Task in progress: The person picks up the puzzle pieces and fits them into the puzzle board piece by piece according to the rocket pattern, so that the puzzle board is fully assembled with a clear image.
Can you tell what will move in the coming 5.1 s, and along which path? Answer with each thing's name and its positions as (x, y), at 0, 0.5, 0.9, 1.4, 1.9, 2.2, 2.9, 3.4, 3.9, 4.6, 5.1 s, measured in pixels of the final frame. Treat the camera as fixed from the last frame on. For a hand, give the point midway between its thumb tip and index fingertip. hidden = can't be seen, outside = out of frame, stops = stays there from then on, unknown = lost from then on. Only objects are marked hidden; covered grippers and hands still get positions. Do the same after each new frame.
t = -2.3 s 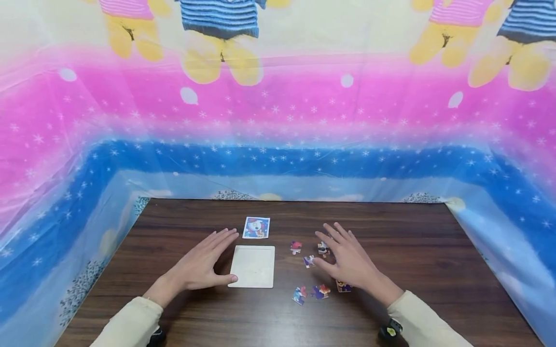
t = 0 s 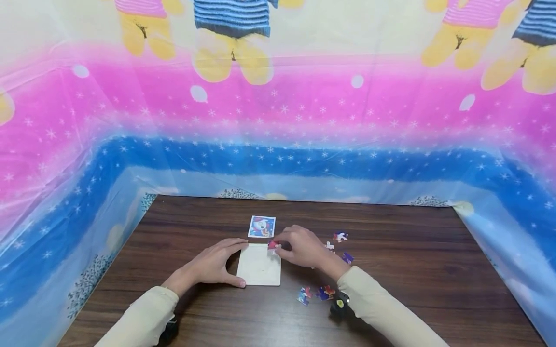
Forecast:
red and white puzzle piece: (273, 247) (259, 249) (254, 251) (251, 251) stops
right hand: (269, 243) (257, 246) (253, 247) (250, 249) (248, 247) (256, 245) (302, 233) (332, 224) (333, 230) stops

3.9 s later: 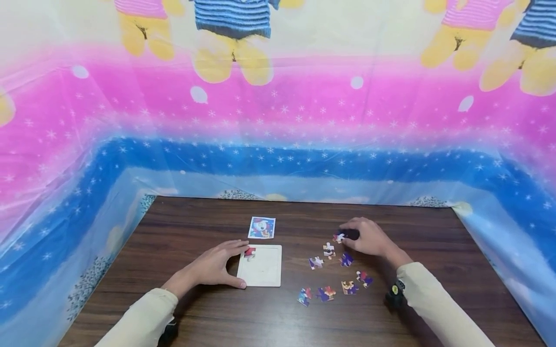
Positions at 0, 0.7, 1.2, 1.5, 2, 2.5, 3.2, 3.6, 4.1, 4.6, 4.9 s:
red, white and navy puzzle piece: (340, 237) (340, 237) (336, 234) (325, 231) (302, 235) (281, 242) (263, 250) stops
right hand: (333, 230) (333, 233) (330, 231) (320, 230) (298, 233) (278, 240) (261, 247) stops

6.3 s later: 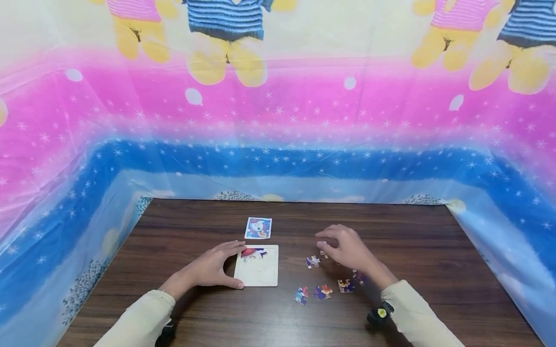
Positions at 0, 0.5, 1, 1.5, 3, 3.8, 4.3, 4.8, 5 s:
dark purple puzzle piece: (343, 258) (343, 258) (344, 257) (343, 256) (288, 252) (271, 253) stops
right hand: (309, 237) (331, 244) (335, 253) (336, 253) (285, 247) (266, 248) stops

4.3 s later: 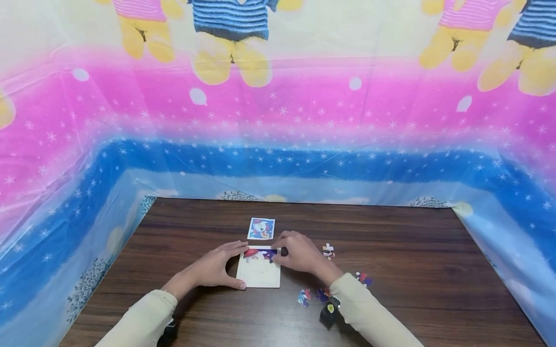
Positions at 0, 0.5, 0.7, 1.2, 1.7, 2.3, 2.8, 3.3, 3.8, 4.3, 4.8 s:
white and lavender puzzle piece: (316, 263) (316, 263) (316, 263) (316, 263) (316, 263) (315, 263) (315, 262) (314, 261) (304, 258) (285, 257) (264, 259)
right hand: (267, 250) (267, 251) (268, 251) (275, 244) (296, 242) (308, 254) (307, 257) (307, 257) (300, 253) (281, 254) (261, 256)

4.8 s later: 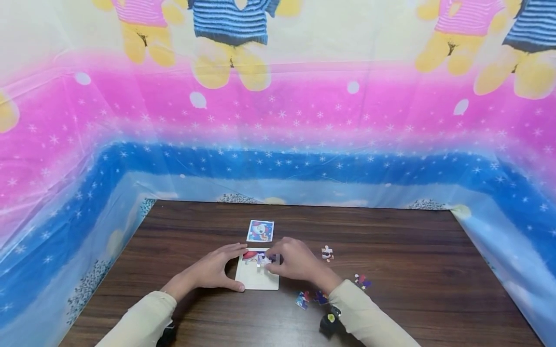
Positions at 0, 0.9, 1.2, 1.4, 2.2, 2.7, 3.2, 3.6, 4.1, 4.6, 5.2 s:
white and lavender puzzle piece: (263, 261) (248, 264) stops
right hand: (261, 258) (246, 262) (245, 262) (245, 262) (245, 262) (245, 262) (261, 254) (291, 247) (316, 242) (322, 247) (322, 250)

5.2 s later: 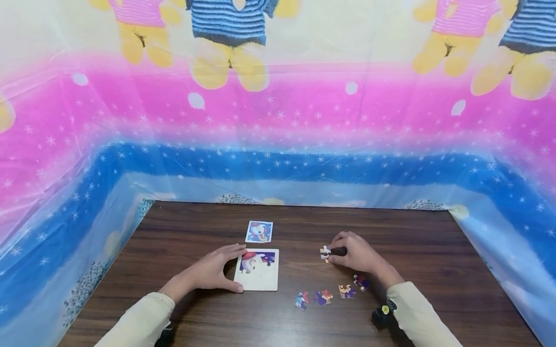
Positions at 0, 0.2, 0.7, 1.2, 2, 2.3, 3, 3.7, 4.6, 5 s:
white puzzle piece with dark markings: (326, 254) (326, 253) (320, 253) (293, 255) (263, 262) (258, 265) stops
right hand: (320, 251) (320, 251) (314, 251) (289, 252) (260, 259) (256, 262) (254, 262) (253, 263) (271, 255) (296, 255)

